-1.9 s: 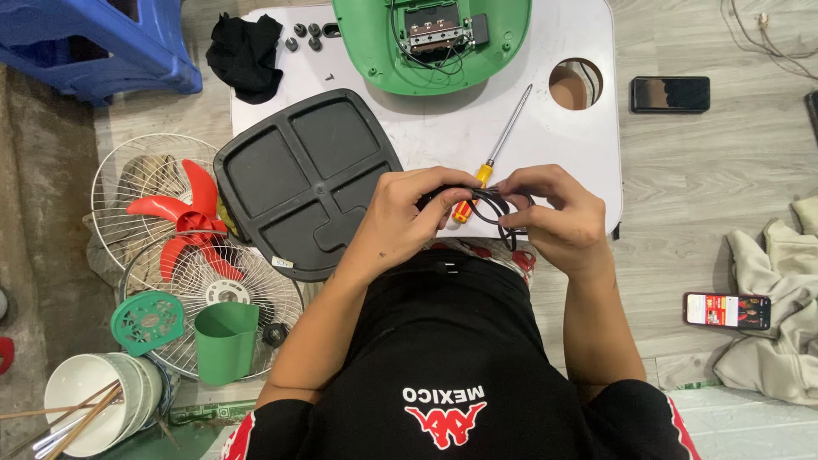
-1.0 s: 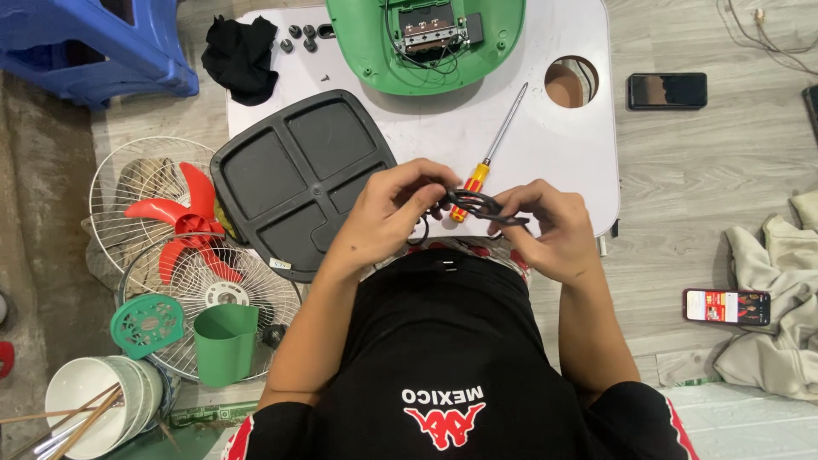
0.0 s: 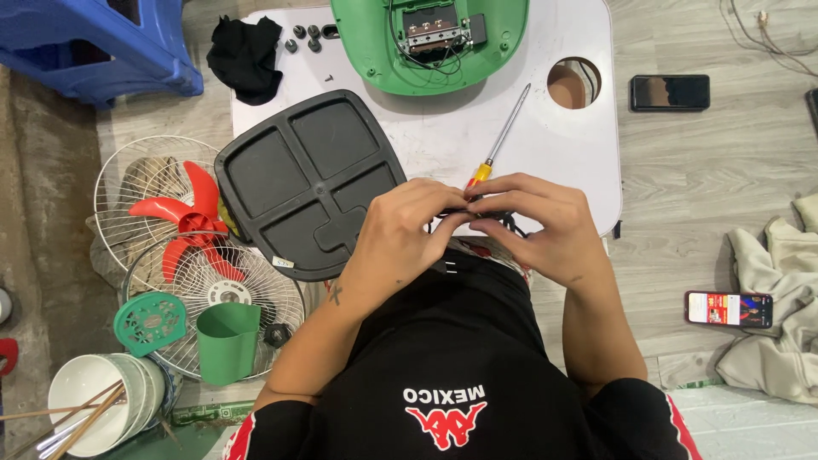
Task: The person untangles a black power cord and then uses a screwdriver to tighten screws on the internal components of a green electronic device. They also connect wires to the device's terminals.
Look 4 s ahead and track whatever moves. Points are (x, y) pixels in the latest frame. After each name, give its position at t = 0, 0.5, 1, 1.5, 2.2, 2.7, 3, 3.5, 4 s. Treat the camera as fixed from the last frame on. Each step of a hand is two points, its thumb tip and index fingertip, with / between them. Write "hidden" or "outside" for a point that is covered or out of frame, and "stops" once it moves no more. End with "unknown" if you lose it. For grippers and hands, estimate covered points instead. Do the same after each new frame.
black power cord: (470, 213) (468, 201) (478, 215) (473, 214) (469, 234) (436, 228) (422, 227) (418, 252) (438, 193)
left hand: (466, 213)/(471, 208) (455, 194)/(451, 196) (463, 209)/(463, 200) (469, 212)/(472, 213) (462, 197)/(465, 193) (449, 218)/(447, 198) (357, 152)/(363, 177) (418, 222)/(421, 200) (445, 214)/(438, 225)
right hand: (468, 223)/(467, 209) (485, 217)/(488, 218) (471, 237)/(487, 229) (487, 224)/(494, 212) (489, 237)/(508, 229) (469, 231)/(487, 230) (466, 240)/(485, 242) (481, 270)/(485, 257) (498, 247)/(482, 210)

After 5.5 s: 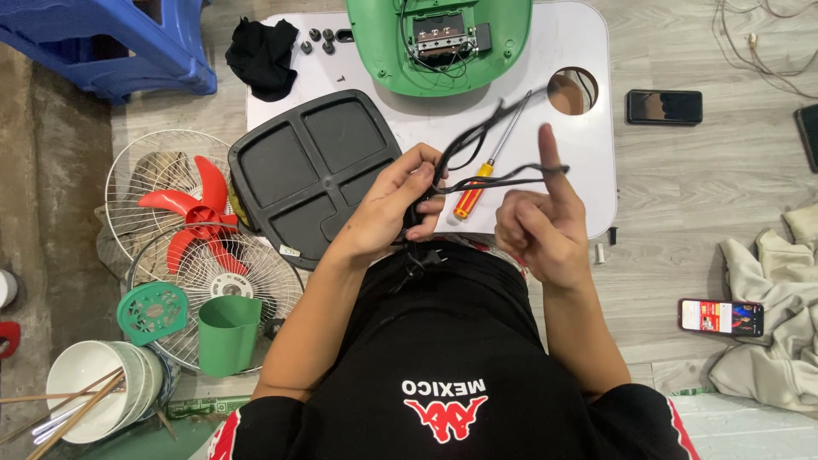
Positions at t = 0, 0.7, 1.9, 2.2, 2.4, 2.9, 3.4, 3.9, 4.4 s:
black power cord: (440, 185) (505, 164) (504, 192) (467, 199) (446, 213) (469, 189) (475, 193) (486, 177) (558, 188)
left hand: (428, 161)/(449, 172) (457, 197)/(481, 172) (422, 215)/(428, 228) (449, 214)/(436, 216) (399, 197)/(420, 206) (297, 131)/(317, 148) (378, 129)/(389, 130) (427, 132)/(445, 120) (504, 157)/(566, 136)
right hand: (523, 203)/(542, 133) (652, 160)/(639, 113) (623, 132)/(601, 138) (601, 151)/(590, 127) (582, 162)/(574, 127) (667, 167)/(679, 148) (614, 200)/(615, 206) (505, 203)/(509, 166) (533, 167)/(521, 164)

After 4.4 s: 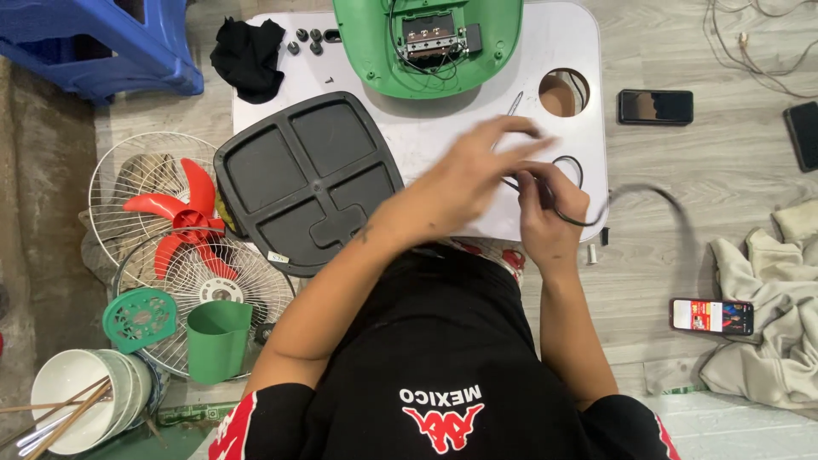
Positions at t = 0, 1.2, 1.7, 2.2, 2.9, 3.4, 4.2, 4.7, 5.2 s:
black power cord: (550, 192) (506, 187) (502, 187) (498, 201) (486, 187) (475, 215) (418, 189) (406, 210) (444, 216)
left hand: (494, 161)/(556, 140) (489, 213)/(497, 167) (480, 208)/(480, 167) (484, 190)/(493, 183) (444, 137)/(449, 142) (472, 153)/(464, 175) (326, 105)/(283, 126) (345, 165)/(366, 112) (433, 229)/(431, 217)
right hand: (524, 170)/(512, 167) (528, 194)/(541, 193) (523, 202)/(537, 203) (514, 208)/(521, 212) (531, 215)/(525, 199) (494, 231)/(491, 229) (516, 234)/(491, 216) (504, 234)/(483, 231) (514, 228)/(498, 223)

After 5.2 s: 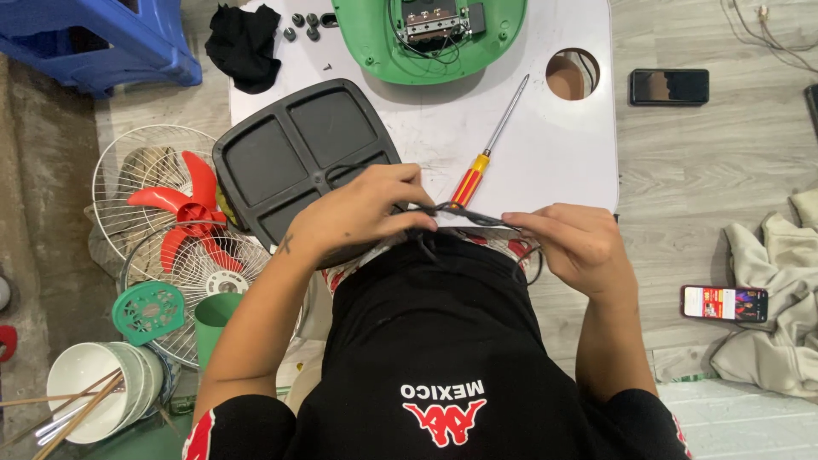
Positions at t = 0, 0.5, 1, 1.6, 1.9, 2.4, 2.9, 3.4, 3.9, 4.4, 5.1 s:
black power cord: (447, 211) (442, 215) (457, 228) (363, 201) (355, 199) (370, 170) (369, 159) (374, 159) (381, 170) (389, 183) (390, 153)
left hand: (436, 225)/(434, 211) (276, 148)/(258, 107) (455, 254)/(457, 220) (258, 159)/(286, 180) (219, 152)/(241, 174) (257, 156)/(270, 159) (250, 149)/(253, 173) (256, 153)/(248, 185) (263, 146)/(247, 182) (273, 141)/(259, 176) (270, 137)/(259, 171)
right hand: (520, 223)/(503, 218) (531, 216)/(521, 201) (568, 197)/(542, 171) (492, 255)/(474, 237) (549, 273)/(559, 265) (588, 211)/(642, 111) (606, 188)/(651, 120) outside/(817, 124) outside/(750, 189) outside (673, 154)/(747, 76)

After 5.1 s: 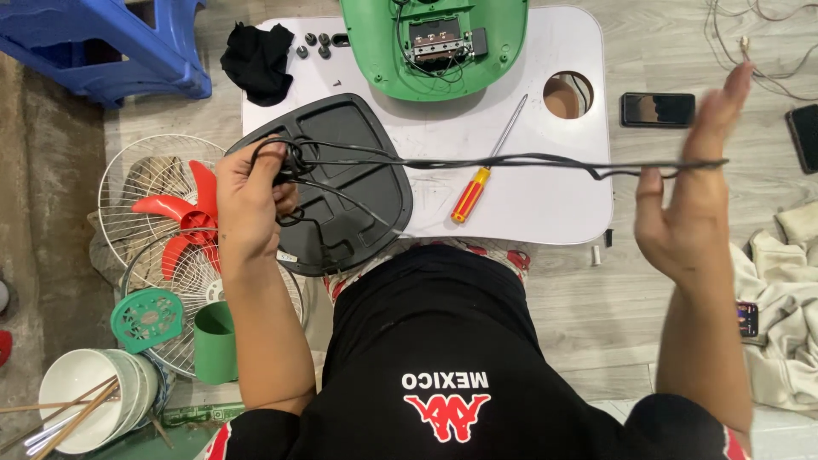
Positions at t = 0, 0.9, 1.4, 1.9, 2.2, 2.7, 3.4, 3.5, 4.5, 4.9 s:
black power cord: (396, 161) (396, 182) (397, 157) (401, 183) (406, 201) (409, 201) (393, 208) (391, 213) (439, 196) (444, 200)
left hand: (282, 145)/(270, 176) (274, 136)/(283, 148) (275, 137)/(279, 154) (298, 156)/(308, 159) (325, 166)/(329, 187) (302, 161)/(315, 186) (278, 177)/(286, 195) (313, 191)/(317, 195) (415, 196)/(422, 186) (424, 191)/(430, 182)
right hand: (660, 167)/(722, 95) (662, 251)/(628, 260) (616, 197)/(651, 129) (813, 237)/(804, 243) (781, 213)/(736, 231) (740, 199)/(720, 201) (805, 213)/(787, 239) (761, 212)/(742, 223) (487, 231)/(497, 210) (484, 213)/(470, 207)

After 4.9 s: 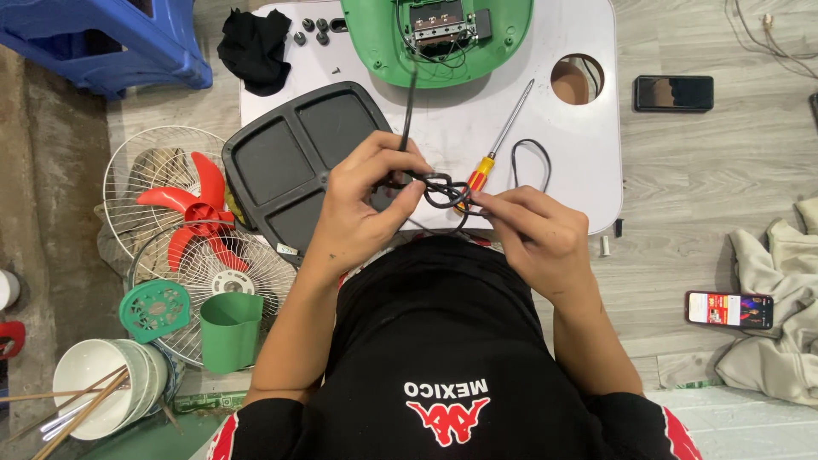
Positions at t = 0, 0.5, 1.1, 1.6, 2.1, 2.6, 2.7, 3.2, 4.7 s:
black power cord: (445, 190) (526, 161) (529, 163) (510, 199) (494, 199) (496, 206) (497, 206) (497, 198) (525, 209)
left hand: (422, 182)/(429, 171) (277, 159)/(269, 134) (431, 302)/(449, 274) (477, 211)/(486, 176) (450, 195)/(456, 172) (433, 213)/(461, 187) (449, 222)/(466, 192) (462, 203)/(474, 188) (419, 192)/(437, 181)
right hand: (487, 204)/(472, 197) (568, 188)/(558, 181) (577, 183)/(567, 176) (551, 204)/(542, 202) (555, 201)/(536, 222) (570, 205)/(545, 227) (570, 209)/(547, 226) (515, 211)/(528, 184) (644, 193)/(603, 178)

